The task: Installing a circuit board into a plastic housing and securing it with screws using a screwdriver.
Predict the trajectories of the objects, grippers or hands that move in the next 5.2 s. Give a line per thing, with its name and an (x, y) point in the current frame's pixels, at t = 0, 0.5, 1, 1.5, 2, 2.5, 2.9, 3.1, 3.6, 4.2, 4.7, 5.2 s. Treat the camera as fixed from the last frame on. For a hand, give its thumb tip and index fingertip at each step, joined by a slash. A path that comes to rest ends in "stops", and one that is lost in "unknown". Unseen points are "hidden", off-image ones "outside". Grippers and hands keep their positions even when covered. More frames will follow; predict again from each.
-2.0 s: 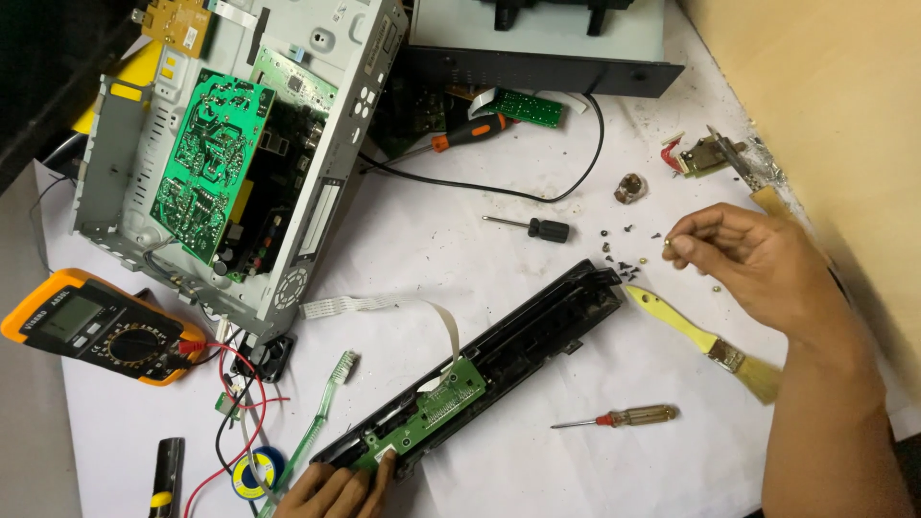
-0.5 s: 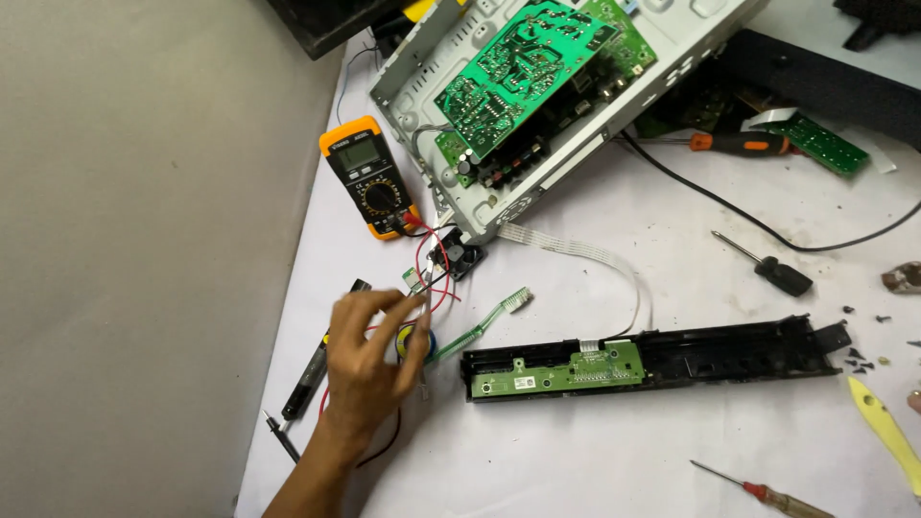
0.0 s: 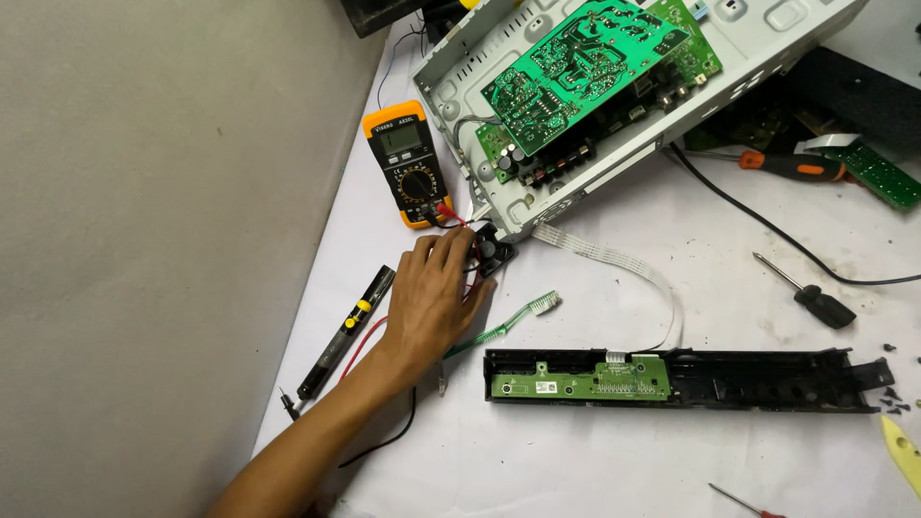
open metal chassis with circuit boards: (604, 89) (604, 89) (594, 84) (588, 74) (584, 63) (587, 64) (592, 65) (594, 74) (593, 86) (586, 91) stops
small black cooling fan: (489, 252) (452, 278) (451, 279) (452, 280) hidden hidden hidden hidden (459, 336) hidden hidden hidden
green toothbrush: (501, 328) (501, 328) (501, 328) (501, 328) (501, 328) (501, 328) (524, 313) (536, 315) (604, 331) stops
blue and yellow solder spool: (440, 340) (440, 340) (440, 340) (440, 340) hidden hidden hidden hidden (422, 357) hidden hidden hidden
white ribbon cable: (633, 265) (633, 265) (633, 265) (633, 265) (633, 265) (633, 265) (633, 265) (614, 273) (636, 271) stops
left hand: (487, 283)/(472, 233) (445, 311)/(449, 246) (455, 311)/(442, 247) (449, 273)/(453, 247) (508, 265)/(497, 216) (522, 206)/(525, 177) (534, 260)/(530, 242) (533, 307)/(544, 270) (483, 297)/(500, 276) (497, 296)/(503, 279) (509, 282)/(515, 275) (554, 304)/(562, 289)

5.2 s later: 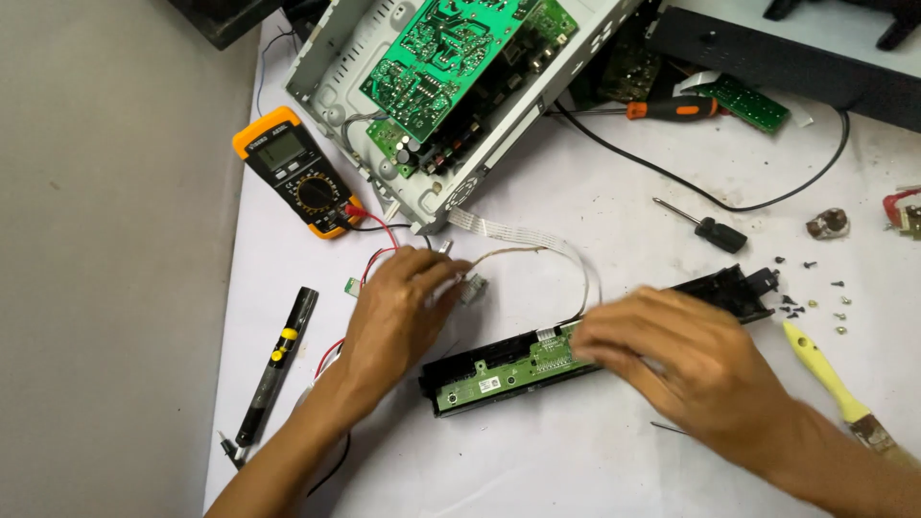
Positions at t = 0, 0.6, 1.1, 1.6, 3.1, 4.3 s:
stubby black screwdriver: (707, 227) (707, 227) (707, 227) (707, 227) (605, 402) (598, 372)
thin screwdriver with clear and red handle: (713, 442) (713, 442) (708, 443) (698, 416) hidden hidden
left hand: (472, 291)/(476, 275) (599, 493)/(593, 480) (558, 475)/(554, 455) (479, 438)/(477, 429) (513, 398)/(510, 388) (532, 375)/(538, 366)
right hand: (575, 361)/(571, 344) (592, 487)/(608, 487) (719, 482)/(711, 431) (720, 441)/(715, 404) (616, 429)/(584, 385) (591, 396)/(596, 351)

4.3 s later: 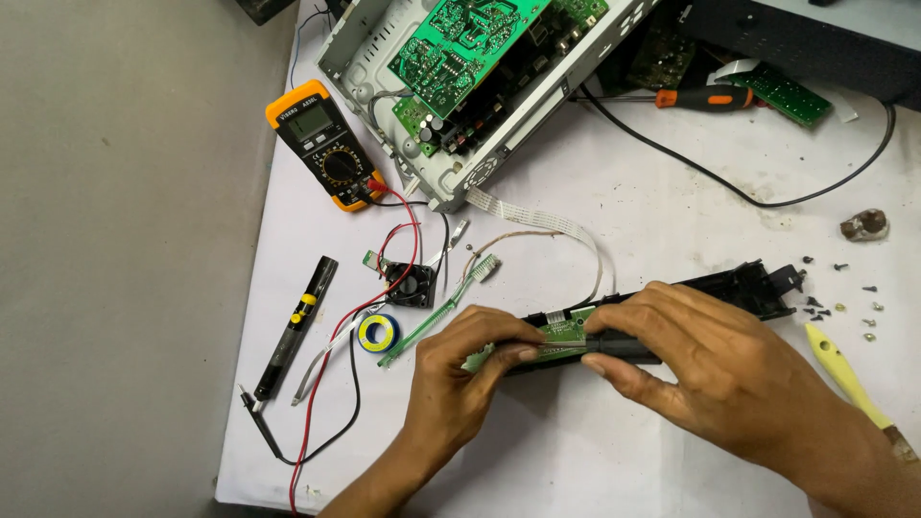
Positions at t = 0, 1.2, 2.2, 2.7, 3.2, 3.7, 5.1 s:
stubby black screwdriver: (597, 344) (606, 305) (663, 309) (644, 304) (629, 308) (616, 307) (603, 303)
left hand: (534, 346)/(540, 337) (574, 309)/(598, 281) (586, 319)/(607, 278) (583, 321)/(591, 255) (583, 318)/(585, 252) (586, 321)/(601, 257) (557, 304)/(574, 289)
right hand: (589, 366)/(597, 322) (584, 322)/(607, 306) (661, 336)/(664, 291) (642, 327)/(644, 288) (628, 329)/(623, 291) (613, 330)/(620, 289) (598, 323)/(610, 290)

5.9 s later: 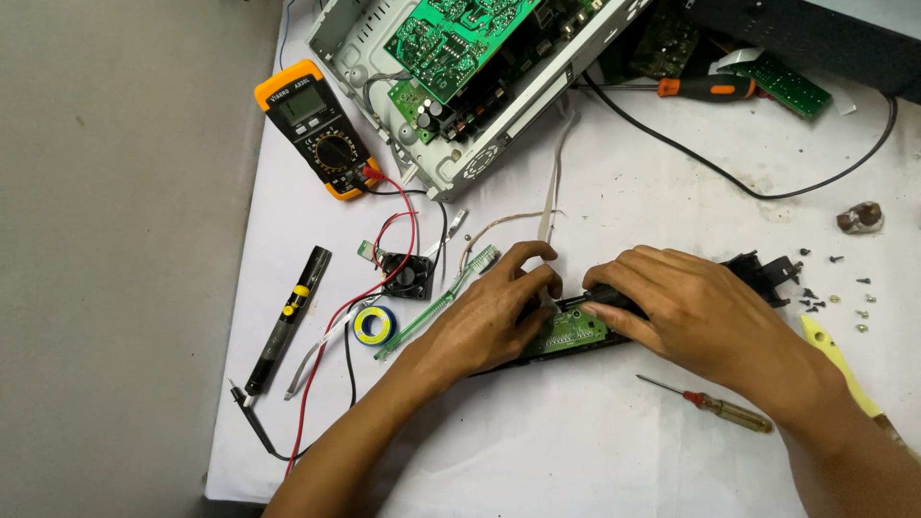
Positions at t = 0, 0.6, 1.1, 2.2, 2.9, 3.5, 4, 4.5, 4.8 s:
long black plastic housing with green circuit board: (599, 321) (599, 321) (595, 321) (618, 323) (618, 323) (607, 317) (611, 317) (612, 312) (619, 295)
stubby black screwdriver: (594, 295) (593, 298) (606, 309) (598, 405) stops
orange and black screwdriver: (694, 88) (694, 88) (694, 88) (694, 88) (694, 88) (717, 117) (698, 285) (678, 276) (725, 257)
left hand: (550, 312)/(554, 295) (547, 310)/(553, 298) (552, 311)/(556, 299) (564, 303)/(587, 269) (483, 272)/(488, 251) (548, 316)/(546, 280) (548, 309)/(544, 305) (554, 300)/(548, 295) (561, 280)/(556, 275)
right hand: (587, 313)/(595, 284) (584, 316)/(594, 285) (602, 337)/(602, 304) (770, 391)/(769, 354) (749, 192)/(750, 165) (730, 132)/(741, 103) (707, 301)/(724, 257) (677, 293)/(698, 246) (725, 272)/(751, 230)

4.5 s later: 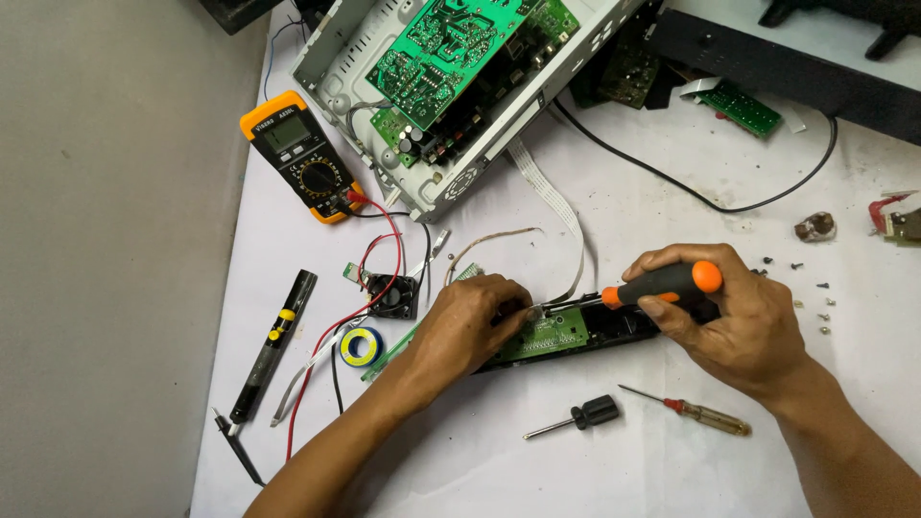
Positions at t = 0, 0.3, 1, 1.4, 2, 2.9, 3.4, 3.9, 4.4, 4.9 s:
long black plastic housing with green circuit board: (587, 324) (593, 307) (600, 277) stops
orange and black screwdriver: (645, 288) (686, 268) (755, 233) (754, 216) (737, 220) (663, 236) (618, 210) stops
left hand: (532, 314)/(526, 310) (538, 295)/(534, 290) (545, 268)/(541, 244) (577, 280)/(582, 254) (571, 278)/(570, 246) (579, 281)/(593, 249) (579, 271)/(588, 250) (578, 270)/(590, 246) (577, 268)/(587, 247) (569, 264)/(588, 246)
right hand: (645, 304)/(661, 259) (685, 282)/(706, 242) (773, 231)/(795, 203) (786, 204)/(781, 189) (767, 209)/(767, 194) (640, 259)/(696, 183) (597, 236)/(621, 176) stops

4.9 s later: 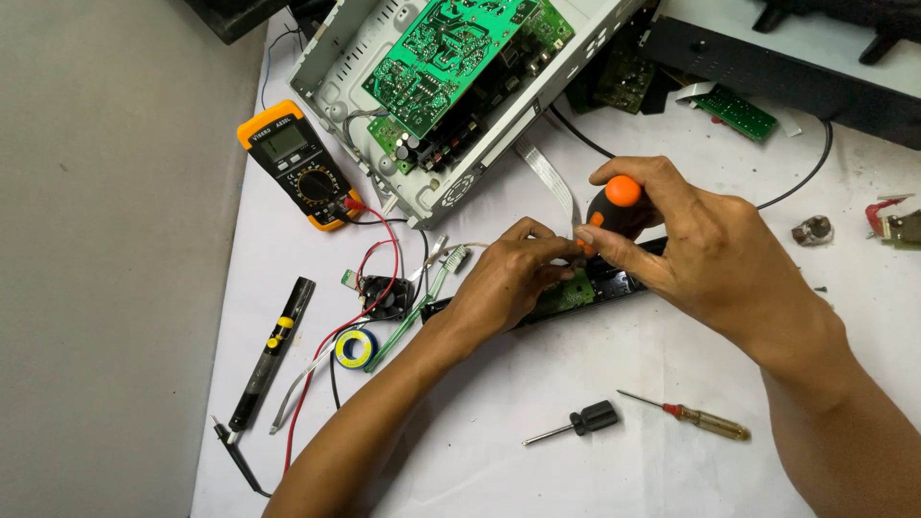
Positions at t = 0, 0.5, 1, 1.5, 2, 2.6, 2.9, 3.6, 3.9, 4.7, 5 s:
orange and black screwdriver: (609, 219) (611, 215) (597, 212) (592, 206) (587, 219) (592, 203) (601, 208) (580, 217) (582, 214) (588, 218) (594, 211)
left hand: (566, 270)/(585, 252) (547, 250)/(561, 239) (587, 272)/(573, 249) (563, 257)/(584, 245) (577, 262)/(584, 250) (564, 257)/(584, 252) (557, 262)/(584, 253) (578, 262)/(586, 253) (574, 258)/(582, 252) (562, 266)/(587, 265) (548, 269)/(588, 259)
right hand: (589, 243)/(611, 181) (590, 243)/(613, 180) (566, 241)/(586, 161) (577, 229)/(573, 162) (583, 238)/(551, 170) (571, 224)/(561, 144) (566, 231)/(567, 155) (575, 235)/(545, 179) (570, 240)/(542, 174) (573, 250)/(550, 180) (565, 242)/(561, 162)

